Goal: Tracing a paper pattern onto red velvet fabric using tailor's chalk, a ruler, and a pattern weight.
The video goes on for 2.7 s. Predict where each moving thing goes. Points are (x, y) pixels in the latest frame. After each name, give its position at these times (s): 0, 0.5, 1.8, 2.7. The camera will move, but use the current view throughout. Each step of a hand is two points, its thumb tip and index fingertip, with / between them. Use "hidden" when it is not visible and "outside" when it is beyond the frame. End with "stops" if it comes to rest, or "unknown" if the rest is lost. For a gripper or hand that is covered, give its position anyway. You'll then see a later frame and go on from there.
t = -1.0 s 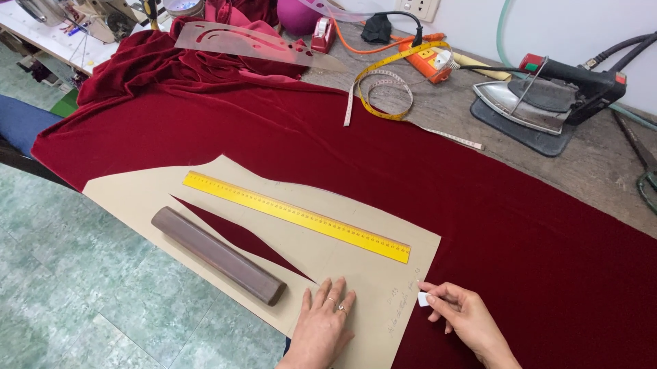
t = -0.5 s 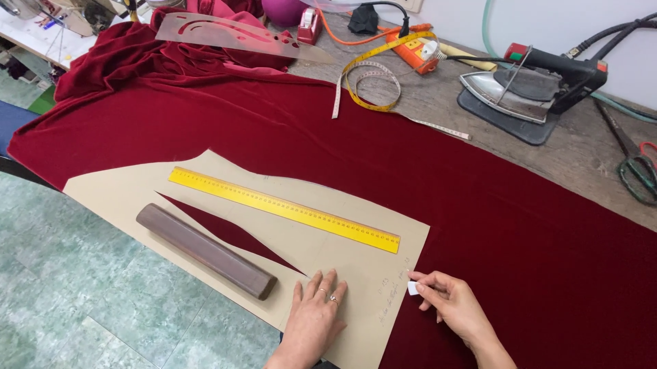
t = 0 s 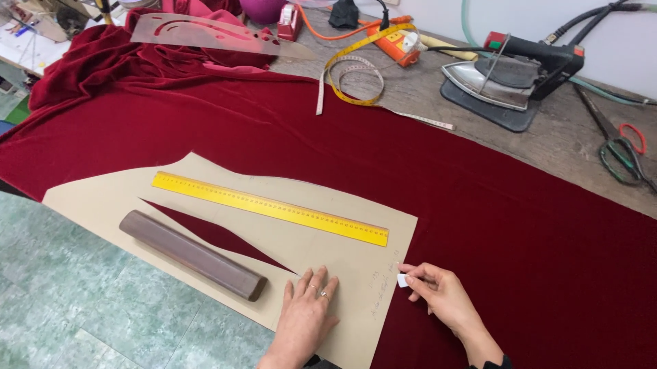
white tailor's chalk: (402, 280) (432, 218) (539, 283) (408, 217)
left hand: (333, 320)/(333, 279) (330, 311)/(333, 280) (378, 291)/(391, 263) (294, 236)/(302, 210)
right hand: (408, 280)/(407, 287) (438, 218)/(430, 220) (543, 281)/(540, 283) (409, 218)/(408, 217)

